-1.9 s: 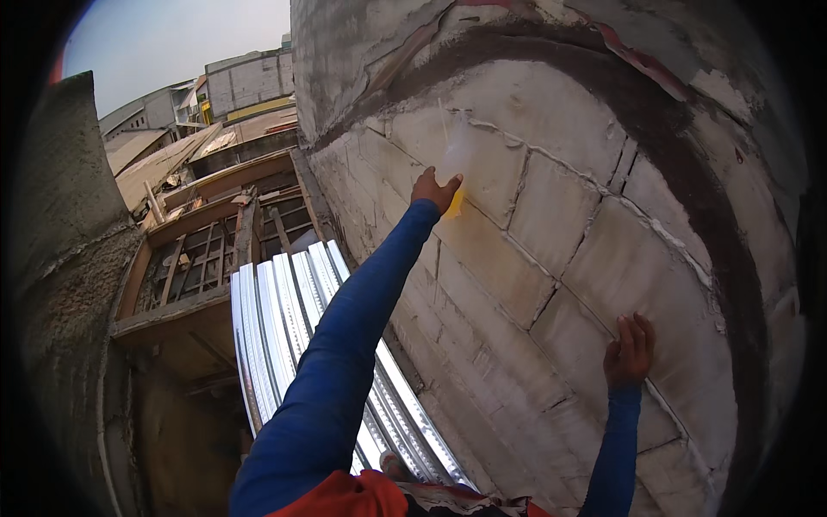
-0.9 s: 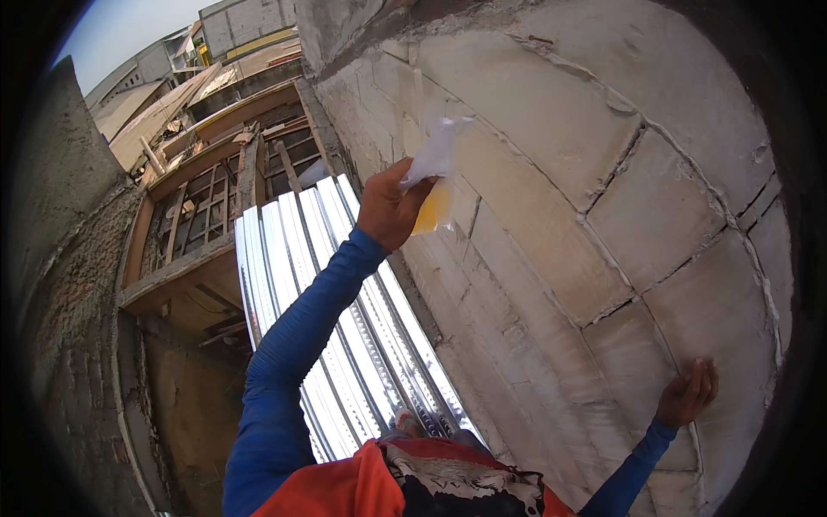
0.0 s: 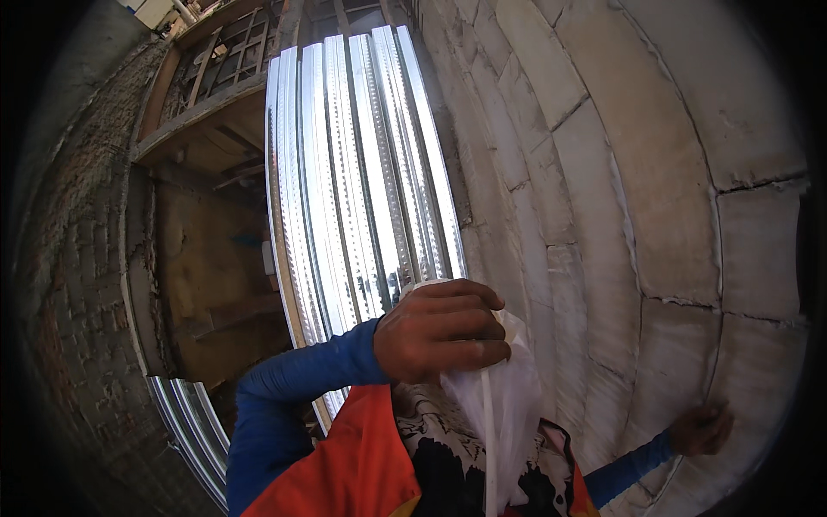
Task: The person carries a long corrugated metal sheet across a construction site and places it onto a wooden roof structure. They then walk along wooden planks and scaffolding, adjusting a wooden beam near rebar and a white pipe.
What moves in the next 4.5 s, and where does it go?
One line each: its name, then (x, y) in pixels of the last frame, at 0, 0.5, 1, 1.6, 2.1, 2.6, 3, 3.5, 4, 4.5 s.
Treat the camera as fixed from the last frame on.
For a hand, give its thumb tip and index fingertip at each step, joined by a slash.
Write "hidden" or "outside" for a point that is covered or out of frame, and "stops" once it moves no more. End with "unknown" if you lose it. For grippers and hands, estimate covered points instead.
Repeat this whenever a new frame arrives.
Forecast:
clear plastic bag of orange drink with straw: (494, 398) (481, 415) (479, 420) (475, 410) (469, 408) (466, 407) (462, 408) (443, 412) (411, 430) (420, 432)
left hand: (483, 366)/(500, 345) (481, 374)/(484, 364) (468, 368)/(469, 360) (467, 363)/(466, 357) (459, 355)/(460, 349) (451, 357)/(455, 348) (446, 356)/(452, 348) (422, 361)/(428, 350) (387, 376)/(387, 365) (386, 380)/(392, 368)
right hand: (720, 407)/(730, 407) (721, 407)/(731, 405) (719, 408)/(730, 404) (720, 406)/(730, 401) (720, 406)/(730, 404) (719, 405)/(731, 401) (720, 405)/(731, 402) (722, 406)/(733, 402) (728, 390)/(742, 388) (434, 515)/(403, 502)

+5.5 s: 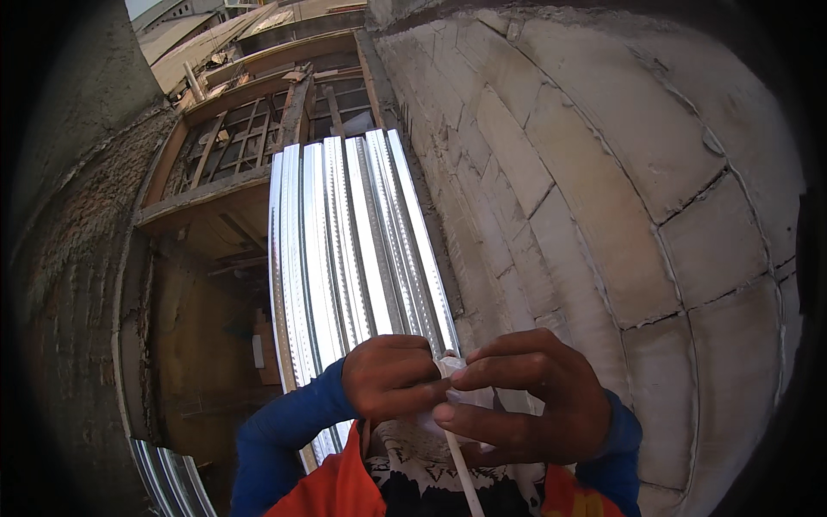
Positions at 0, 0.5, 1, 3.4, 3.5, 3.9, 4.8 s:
clear plastic bag of orange drink with straw: (459, 392) (579, 226) (605, 105) hidden hidden hidden hidden
left hand: (437, 398)/(439, 381) (607, 200)/(595, 186) (636, 69)/(619, 79) (328, 431)/(326, 433) (355, 452)/(356, 454) (415, 448)/(418, 449) (399, 463)/(399, 463)
right hand: (456, 442)/(441, 416) (658, 149)/(643, 141) (652, 44)/(655, 43) unknown

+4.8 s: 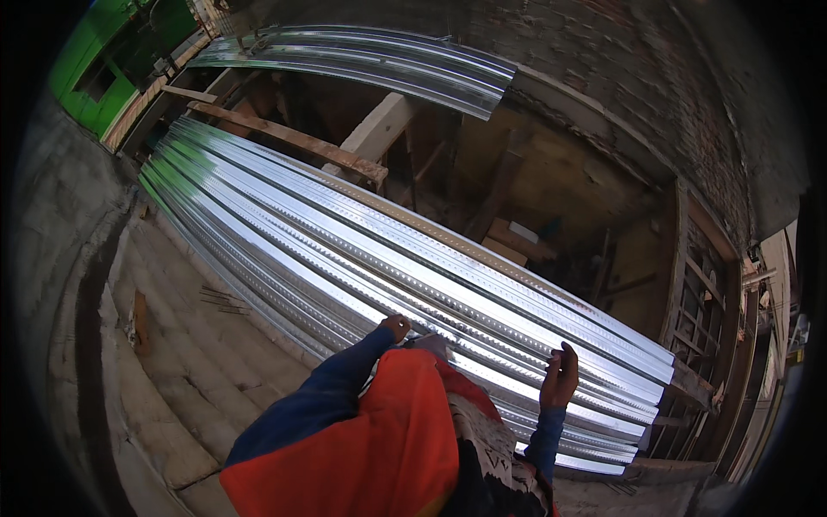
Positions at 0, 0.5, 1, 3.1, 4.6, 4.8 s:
left hand: (402, 326)/(400, 324) (375, 326)/(375, 326) (375, 370)/(372, 369) (388, 362)/(385, 361) stops
right hand: (554, 357)/(557, 345) (389, 448)/(384, 480) (510, 332)/(513, 301) (528, 376)/(529, 368) stops

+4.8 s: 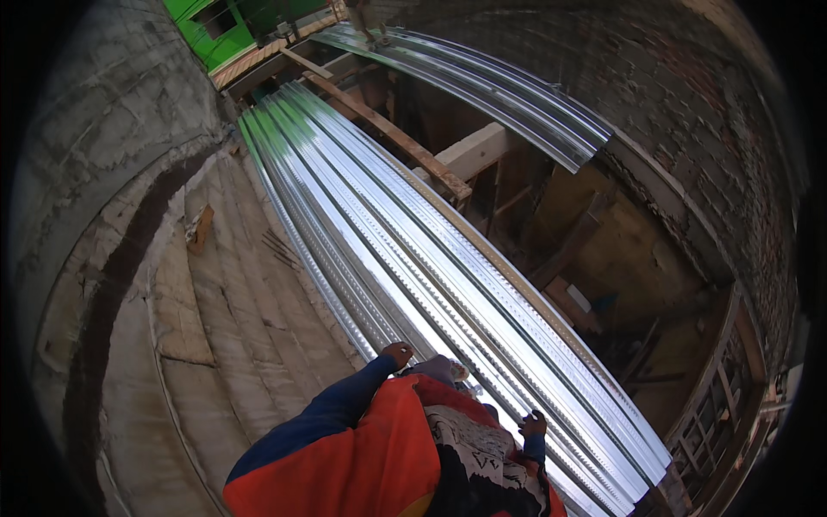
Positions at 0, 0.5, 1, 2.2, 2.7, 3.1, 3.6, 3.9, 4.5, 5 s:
left hand: (414, 352)/(411, 352) (415, 349)/(412, 349) (416, 349)/(412, 349) (409, 358)/(406, 358) (408, 363)/(405, 363) (401, 361)/(399, 360) (381, 336)/(380, 339) stops
right hand: (527, 417)/(532, 410) (529, 414)/(533, 409) (527, 416)/(531, 410) (524, 416)/(529, 410) (527, 415)/(531, 408) (526, 410)/(529, 404) (514, 362)/(517, 356) (510, 359)/(515, 353) (510, 363)/(512, 357) (509, 365)/(512, 359)

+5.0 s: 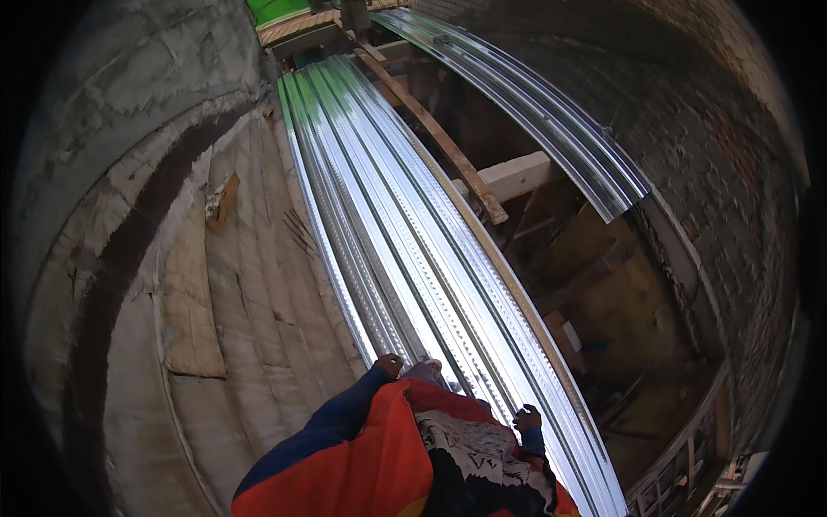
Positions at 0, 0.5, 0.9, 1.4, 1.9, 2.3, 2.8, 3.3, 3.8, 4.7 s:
left hand: (402, 360)/(401, 361) (399, 355)/(398, 358) (400, 345)/(397, 348) (395, 346)/(395, 349) (391, 339)/(390, 340) stops
right hand: (520, 410)/(522, 404) (518, 404)/(521, 401) (515, 397)/(519, 391) (511, 399)/(514, 391) (511, 388)/(515, 381) (506, 392)/(510, 387) (502, 398)/(506, 393) (504, 398)/(508, 393) (503, 398)/(505, 394) (496, 408)/(499, 404)

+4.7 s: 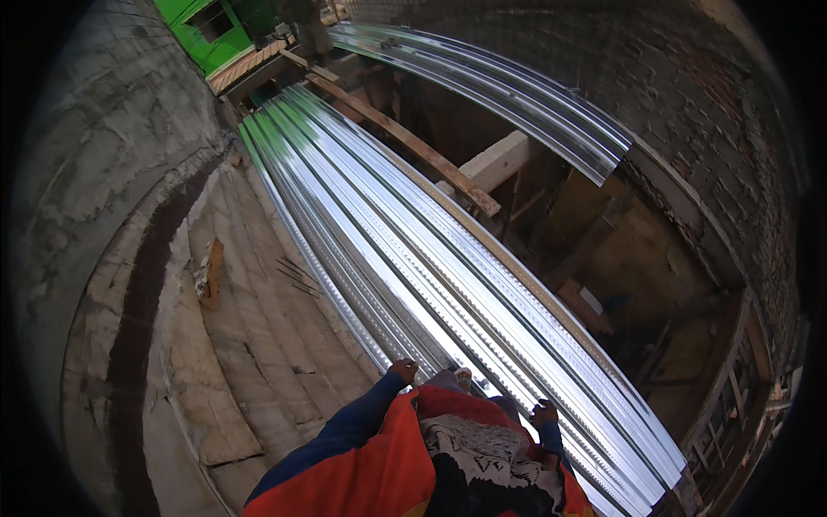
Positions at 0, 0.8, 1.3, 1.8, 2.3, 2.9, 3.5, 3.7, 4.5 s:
left hand: (417, 365)/(415, 364) (418, 367)/(415, 366) (473, 365)/(469, 363) (558, 410)/(553, 408) (556, 426)/(553, 420) (653, 465)/(650, 462) (666, 483)/(662, 480) (684, 491)/(681, 488) (716, 476)/(713, 474)
right hand: (535, 407)/(537, 401) (534, 408)/(537, 403) (538, 477)/(541, 475) outside outside outside outside outside outside

